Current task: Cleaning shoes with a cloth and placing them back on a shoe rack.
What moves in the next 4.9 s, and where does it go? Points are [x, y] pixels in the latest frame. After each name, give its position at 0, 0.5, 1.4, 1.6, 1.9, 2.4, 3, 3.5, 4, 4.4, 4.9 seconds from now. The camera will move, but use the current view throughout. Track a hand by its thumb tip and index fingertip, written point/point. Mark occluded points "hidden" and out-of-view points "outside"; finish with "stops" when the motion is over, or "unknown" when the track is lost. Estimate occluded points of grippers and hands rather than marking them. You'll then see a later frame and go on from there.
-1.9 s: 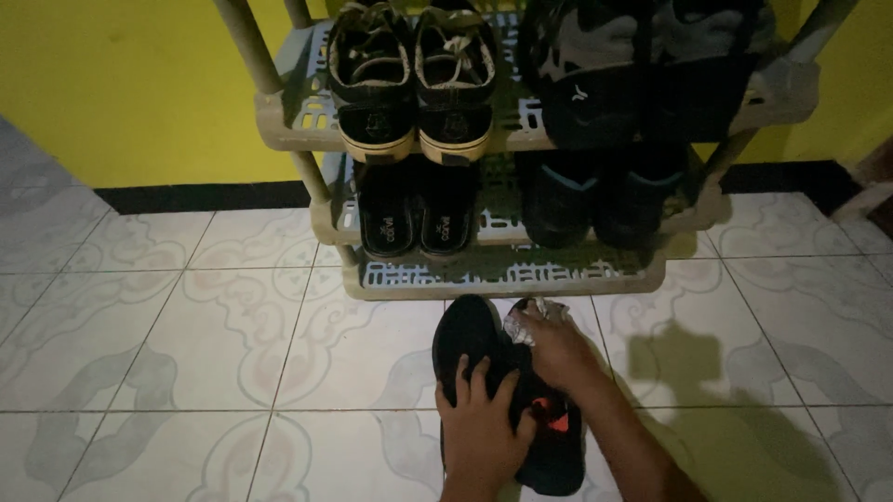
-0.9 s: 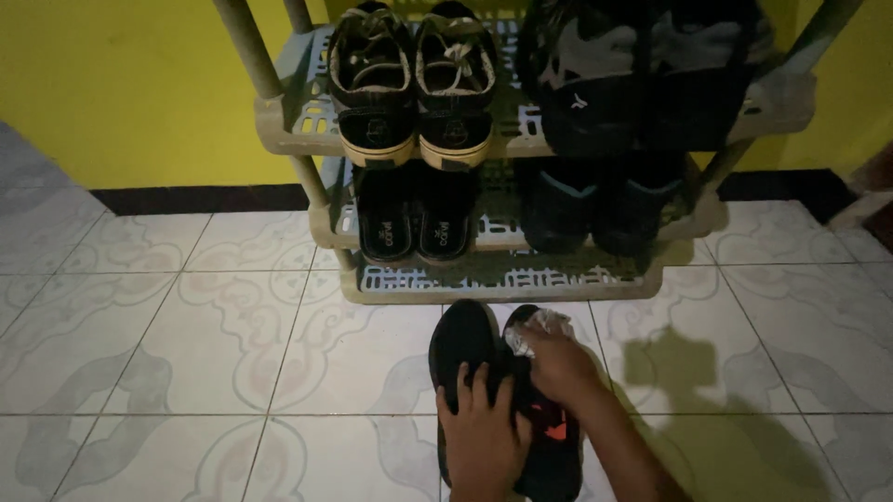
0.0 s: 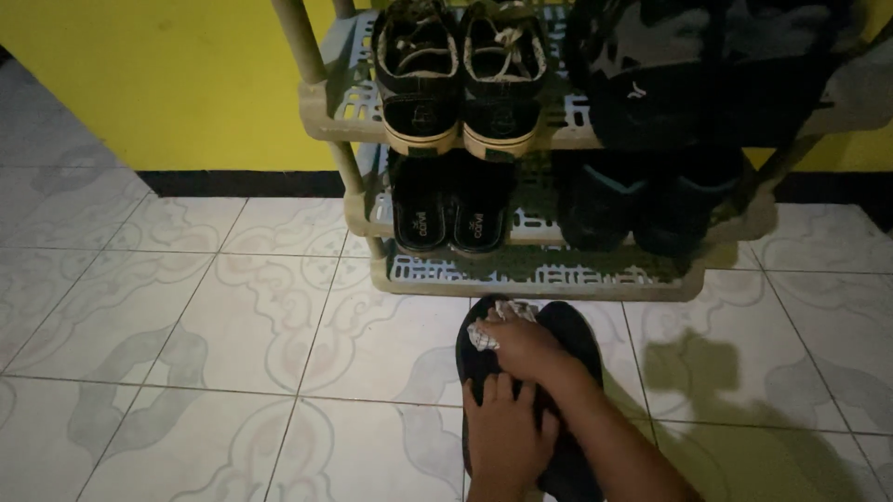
grey-white patterned cloth: [498, 322] [540, 328] [571, 356] [572, 313] [560, 332] [541, 303] [509, 334] [565, 296] [565, 365] [577, 299] [559, 358]
left hand: [552, 421]/[529, 385] [553, 416]/[529, 382] [553, 421]/[527, 374] [565, 408]/[528, 347] [556, 398]/[517, 345] [555, 399]/[518, 352] [552, 395]/[523, 352] [552, 394]/[523, 358] [549, 389]/[523, 357] [548, 390]/[519, 358] [547, 389]/[506, 357]
right hand: [507, 352]/[476, 322] [545, 333]/[541, 324] [573, 370]/[557, 349] [566, 335]/[567, 295] [557, 361]/[541, 330] [549, 324]/[532, 296] [513, 350]/[497, 345] [576, 319]/[559, 281] [574, 384]/[561, 369] [583, 322]/[564, 292] [558, 366]/[545, 350]

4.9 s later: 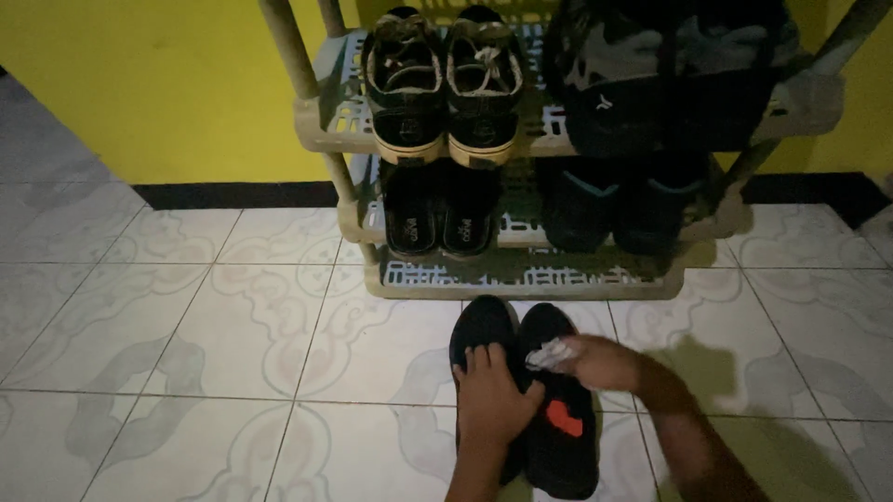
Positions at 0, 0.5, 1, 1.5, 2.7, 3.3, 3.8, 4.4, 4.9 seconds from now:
grey-white patterned cloth: [550, 354] [488, 309] [519, 329] [552, 341] [636, 353] stops
black sneaker with red insole: [487, 385] [487, 385] [487, 385] [487, 385] [487, 385] [486, 395] [483, 400] [485, 389] [519, 355]
black sneaker with red insole: [558, 400] [558, 400] [558, 400] [558, 400] [558, 400] [555, 403] [555, 408] [574, 395] [662, 364]
left hand: [538, 384]/[498, 355] [538, 381]/[493, 352] [536, 381]/[490, 353] [534, 383]/[490, 356] [542, 384]/[490, 353] [484, 407]/[450, 367] [481, 410]/[451, 373] [485, 410]/[448, 359] [501, 391]/[452, 309]
right hand: [549, 363]/[536, 348] [477, 342]/[464, 312] [530, 335]/[518, 329] [552, 373]/[529, 347] [602, 371]/[611, 334] [577, 419]/[583, 368] [573, 417]/[586, 374] [613, 419]/[612, 361] [724, 405]/[727, 306]

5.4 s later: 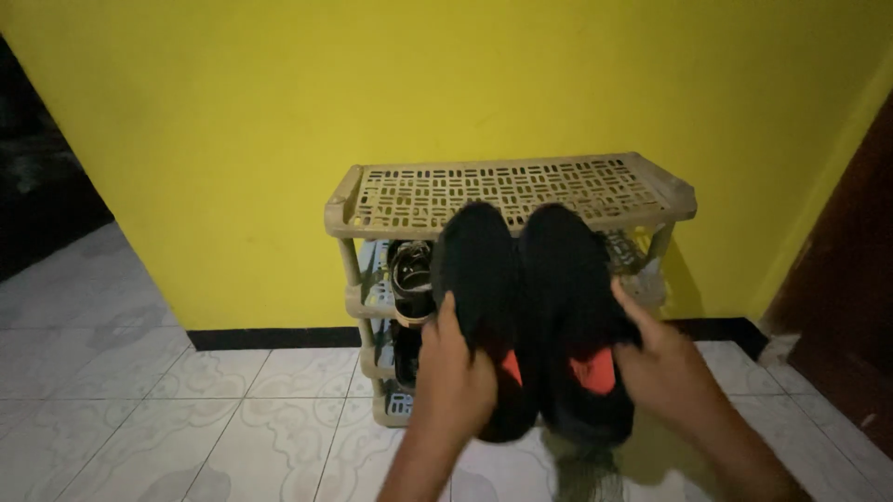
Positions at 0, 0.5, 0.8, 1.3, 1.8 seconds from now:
black sneaker with red insole: [483, 321] [466, 180] [466, 177] [470, 180] [471, 182]
black sneaker with red insole: [576, 323] [541, 182] [533, 173] stops
left hand: [473, 350]/[445, 292] [455, 186]/[436, 164] [452, 159]/[449, 165] [455, 153]/[452, 160] [461, 149]/[453, 152]
right hand: [621, 344]/[619, 287] [569, 176]/[554, 164] [553, 146]/[550, 145] [546, 145]/[548, 151] [535, 141]/[538, 125]

